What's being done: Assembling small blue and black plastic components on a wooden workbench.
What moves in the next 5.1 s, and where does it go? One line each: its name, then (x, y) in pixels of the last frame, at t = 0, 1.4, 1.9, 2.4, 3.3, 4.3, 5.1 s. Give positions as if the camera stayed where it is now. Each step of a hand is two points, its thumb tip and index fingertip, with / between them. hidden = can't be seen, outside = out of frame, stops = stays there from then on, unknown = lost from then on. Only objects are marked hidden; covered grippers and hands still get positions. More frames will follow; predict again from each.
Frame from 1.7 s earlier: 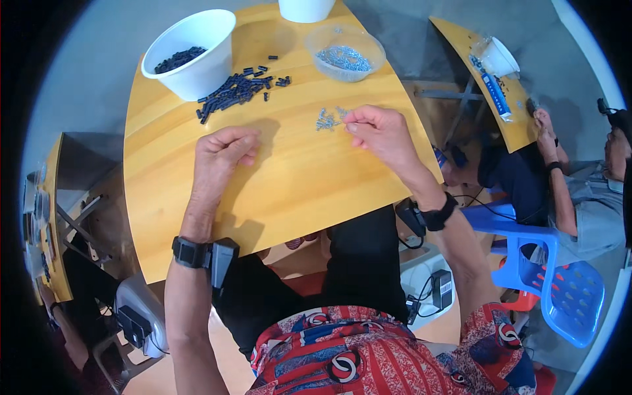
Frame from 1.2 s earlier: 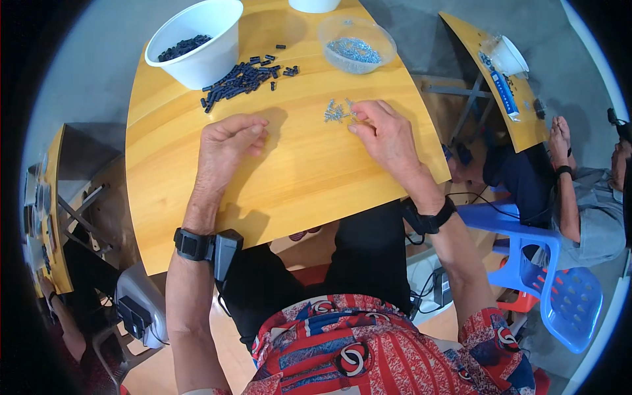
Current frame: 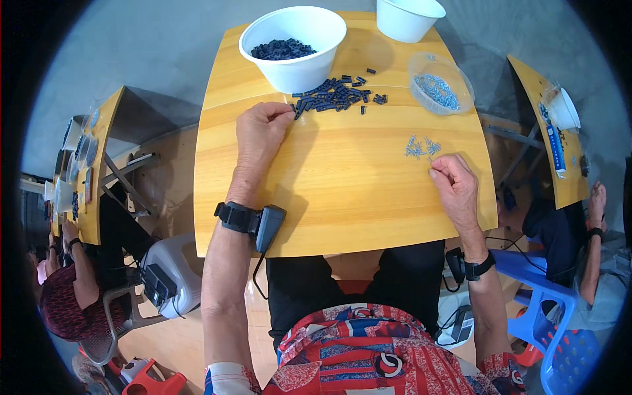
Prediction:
small black plastic tube: hidden (372, 147) (369, 153) (374, 151) (379, 151) (380, 154) (381, 163)
tiny blue pin with spring: hidden hidden hidden (407, 157) hidden (390, 152) (382, 163)
left hand: (289, 116)/(288, 115) (367, 152)/(374, 145) (366, 148)/(369, 144) (365, 149)/(371, 146) (372, 155)/(376, 153) (376, 159)/(377, 156) (377, 168)/(379, 165)
right hand: (434, 174)/(437, 169) (433, 169)/(437, 163) (428, 161)/(430, 159) (414, 160)/(409, 154) (386, 147)/(386, 148) (395, 153)/(387, 147) (389, 159)/(382, 141)

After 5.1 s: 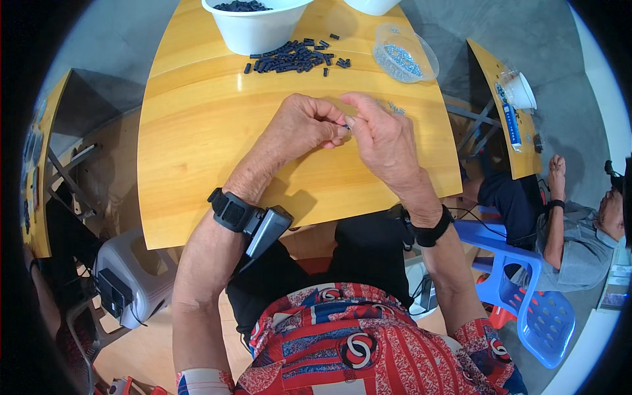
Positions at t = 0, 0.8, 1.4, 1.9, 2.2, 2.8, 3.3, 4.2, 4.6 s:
small black plastic tube: (347, 126) (346, 119) (345, 122) (332, 106) (325, 98) (320, 90) (335, 96) stops
small black plastic tube: (326, 72) (326, 72) (326, 72) (326, 72) (326, 72) (335, 81) (343, 89) (340, 93) (340, 94)
left hand: (342, 132)/(344, 129) (341, 125)/(344, 123) (337, 129)/(340, 127) (336, 129)/(338, 130) (321, 105)/(324, 106) (318, 97)/(319, 95) (330, 103)/(333, 100) stops
right hand: (357, 121)/(351, 102) (359, 127)/(358, 122) (362, 130)/(357, 125) (355, 135)/(349, 130) (361, 91)/(359, 92) (335, 78)/(339, 78) (345, 86)/(337, 85) (343, 91)/(338, 87) (343, 93)/(339, 90)

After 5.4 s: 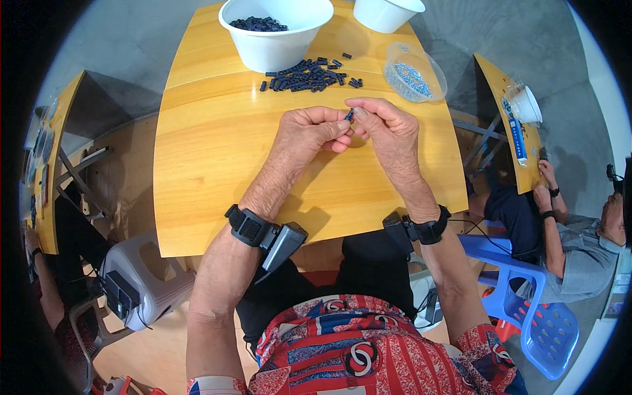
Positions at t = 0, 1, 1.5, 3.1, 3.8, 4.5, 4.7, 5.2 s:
small black plastic tube: (348, 118) (346, 123) (344, 117) hidden hidden (491, 154) hidden hidden
left hand: (342, 123)/(346, 122) (342, 128)/(346, 128) (340, 122)/(344, 124) (339, 140)/(343, 151) (333, 142)/(335, 153) (288, 89)/(295, 91) (258, 83)/(260, 80) (266, 98)/(267, 80)
right hand: (357, 114)/(351, 108) (355, 118)/(356, 117) (356, 117)/(353, 117) (344, 157)/(361, 157) (340, 158)/(352, 152) (483, 158)/(486, 146) (460, 158)/(461, 147) (477, 158)/(476, 148)

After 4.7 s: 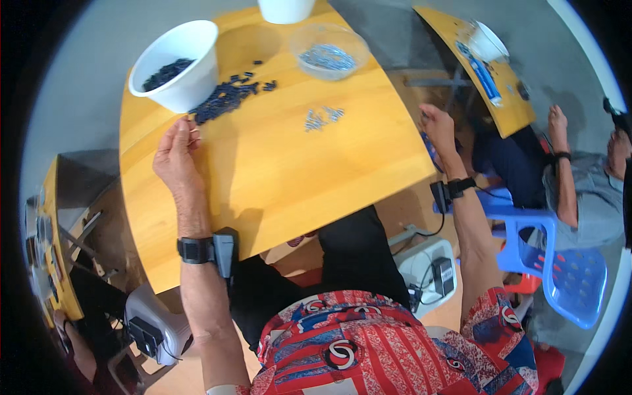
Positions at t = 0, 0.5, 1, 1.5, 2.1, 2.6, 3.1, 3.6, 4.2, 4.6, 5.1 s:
pile of black plastic tubes: (224, 99) (224, 99) (233, 96) stops
left hand: (184, 124)/(187, 120) (200, 131)/(195, 116) (222, 133)/(215, 111) (239, 131)/(233, 108) (226, 129)/(219, 109) (207, 125)/(203, 115) (205, 124)/(206, 120) (212, 127)/(214, 126) (221, 161)/(220, 152) (237, 147)/(234, 140) (218, 121)/(219, 118)
right hand: (425, 119)/(422, 107) (437, 115)/(433, 104) (271, 77)/(263, 69) (261, 76)/(250, 74) (254, 79)/(238, 78) (288, 81)/(277, 73) (286, 97)/(276, 84) (245, 139)/(244, 131) (318, 115)/(316, 106) (317, 112)/(317, 106) (265, 147)/(267, 135)

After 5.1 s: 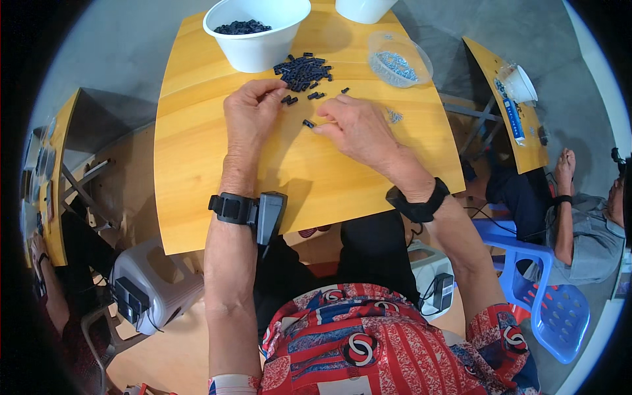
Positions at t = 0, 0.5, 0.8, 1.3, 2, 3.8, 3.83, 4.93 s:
small black plastic tube: (308, 123) (336, 129) (347, 132) (348, 138) (391, 143) (363, 142) (360, 142) (322, 116)
left hand: (278, 93)/(279, 89) (308, 111)/(308, 108) (339, 144)/(338, 137) (335, 144)/(332, 143) (350, 132)/(346, 132) (349, 150)/(347, 145) (348, 150)/(346, 146) (315, 123)/(316, 121)
right hand: (323, 129)/(326, 118) (338, 134)/(342, 130) (347, 141)/(350, 135) (343, 148)/(349, 143) (379, 153)/(383, 145) (357, 155)/(362, 130) (356, 154)/(361, 130) (341, 132)/(342, 129)

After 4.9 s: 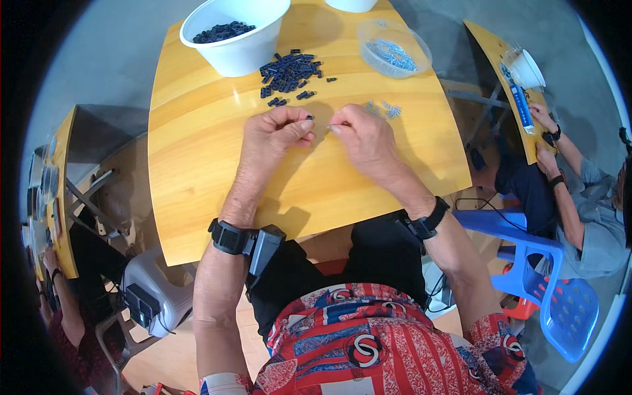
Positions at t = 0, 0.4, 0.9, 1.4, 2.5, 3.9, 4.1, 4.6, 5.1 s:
small black plastic tube: (309, 118) (321, 126) (324, 134) (327, 135) (330, 138) (343, 118) (341, 120) (338, 121) (335, 123)
tiny blue pin with spring: (328, 128) (338, 126) (336, 133) (338, 133) (334, 137) (349, 117) hidden hidden hidden
left hand: (305, 124)/(306, 121) (317, 133)/(319, 130) (321, 138)/(323, 136) (323, 141)/(325, 137) (324, 141)/(326, 138) (338, 122)/(341, 123) (336, 122)/(340, 124) (333, 129)/(338, 130) (330, 127)/(335, 125)
right hand: (334, 130)/(335, 127) (343, 130)/(344, 129) (341, 136)/(340, 129) (343, 132)/(337, 129) (338, 135)/(333, 127) (355, 121)/(353, 117) (352, 123)/(349, 118) (349, 135)/(344, 133) (348, 130)/(344, 123)

